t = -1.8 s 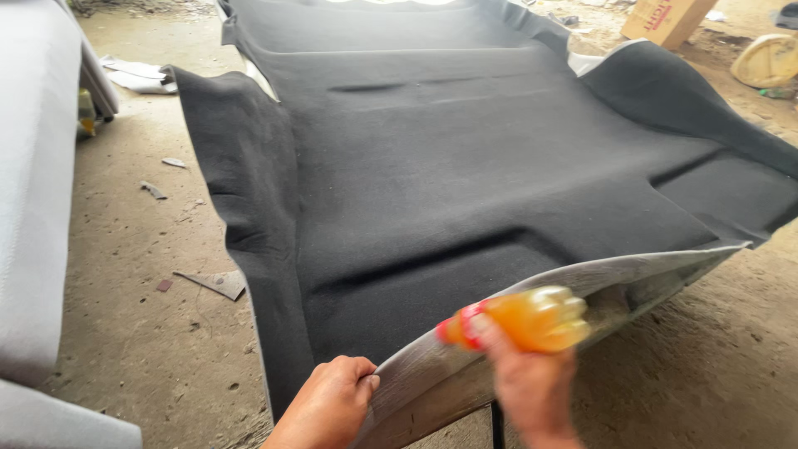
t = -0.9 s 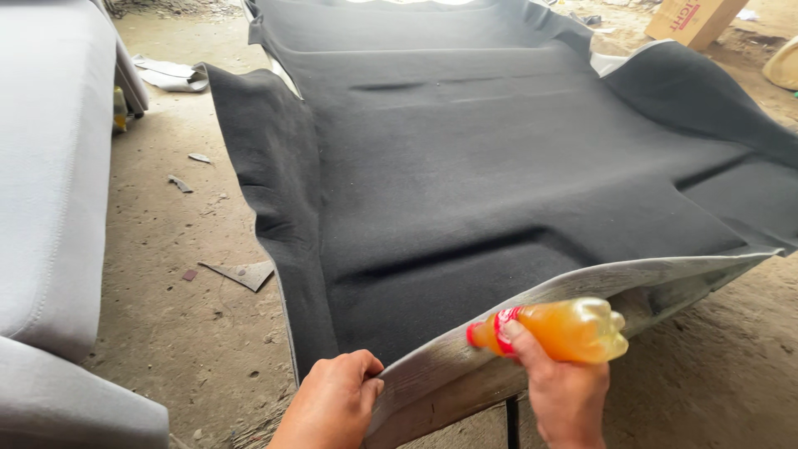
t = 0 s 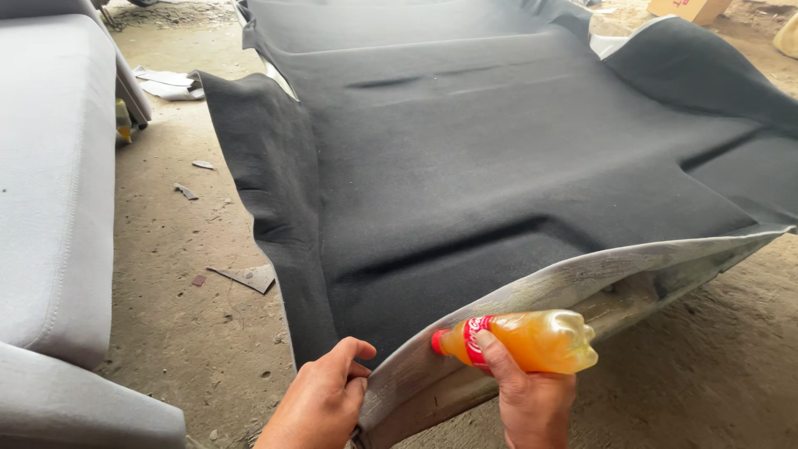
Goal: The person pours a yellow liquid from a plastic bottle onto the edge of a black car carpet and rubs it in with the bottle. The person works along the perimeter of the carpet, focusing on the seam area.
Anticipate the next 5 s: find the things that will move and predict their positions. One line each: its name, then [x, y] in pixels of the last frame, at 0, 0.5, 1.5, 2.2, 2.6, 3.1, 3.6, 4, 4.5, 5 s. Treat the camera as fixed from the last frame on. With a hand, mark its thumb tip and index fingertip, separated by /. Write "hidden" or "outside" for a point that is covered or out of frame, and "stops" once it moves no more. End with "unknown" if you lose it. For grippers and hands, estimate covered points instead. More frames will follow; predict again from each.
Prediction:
plastic cola bottle of yellow liquid: [521, 342] [509, 360] [467, 378] [465, 410] [499, 362] [473, 384] [443, 418] outside outside [484, 447]
black car carpet: [480, 160] [469, 161] [474, 164] [473, 162] [478, 169] [478, 172] [471, 165] [472, 168] [462, 165] [470, 170]
left hand: [359, 377]/[371, 349] [358, 372]/[360, 336] [362, 370]/[362, 336] [367, 369]/[365, 332] [363, 371]/[359, 332] stops
right hand: [477, 339]/[486, 326] [461, 361]/[477, 342] [438, 379]/[449, 360] [433, 412]/[455, 376] [451, 359]/[460, 343] [428, 390]/[442, 369] [411, 429]/[425, 392] outside outside [450, 426]/[446, 420]

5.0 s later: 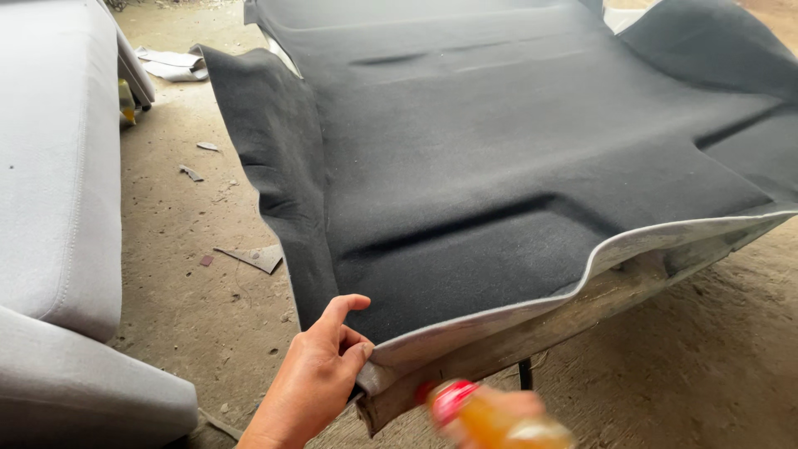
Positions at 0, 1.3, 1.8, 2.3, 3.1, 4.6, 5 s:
plastic cola bottle of yellow liquid: [489, 418] [593, 415] [536, 386] [432, 402] [558, 336] [443, 424] [532, 412]
right hand: [455, 397]/[451, 391] [548, 399]/[575, 387] [491, 383]/[512, 362] [388, 413]/[395, 390] [515, 338]/[520, 328] [456, 431]/[463, 400] [442, 410]/[463, 381]

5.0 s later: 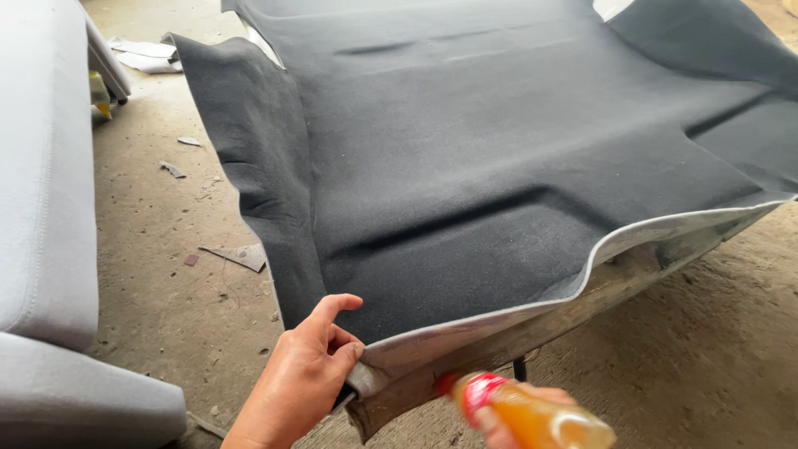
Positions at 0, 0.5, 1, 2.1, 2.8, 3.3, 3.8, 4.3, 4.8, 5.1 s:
plastic cola bottle of yellow liquid: [529, 413] [460, 416] [488, 410] [488, 405] [473, 379] [476, 372] [472, 371] [496, 363] [565, 338] [664, 369]
left hand: [363, 341]/[360, 303] [363, 339]/[362, 306] [363, 343]/[369, 308] [348, 356]/[344, 316] [345, 351]/[339, 313] [343, 350]/[338, 312] [345, 345]/[335, 305] [345, 352]/[340, 314] [340, 355]/[335, 314] [337, 356]/[326, 316]
right hand: [438, 413]/[458, 383] [417, 413]/[440, 379] [444, 400]/[477, 371] [451, 393]/[486, 361] [434, 393]/[450, 356] [447, 381]/[462, 356] [430, 383]/[452, 355] [449, 361]/[469, 341] [515, 327]/[534, 312] [588, 334]/[604, 326]

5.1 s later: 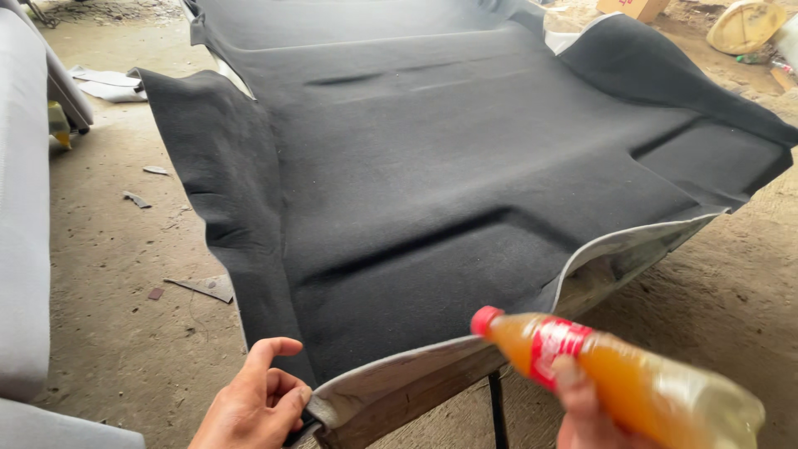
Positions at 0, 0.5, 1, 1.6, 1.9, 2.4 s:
plastic cola bottle of yellow liquid: [617, 375] [560, 390] [716, 360] [732, 391] [650, 421] outside
left hand: [309, 385]/[297, 344] [294, 382]/[284, 348] [290, 373]/[286, 347] [307, 383]/[309, 356] [279, 344]/[274, 326] [303, 336]/[296, 314]
right hand: [548, 346]/[563, 337] [523, 374]/[547, 361] [694, 340]/[715, 336] [738, 372]/[729, 369] [675, 418]/[646, 410] [581, 432]/[565, 435]

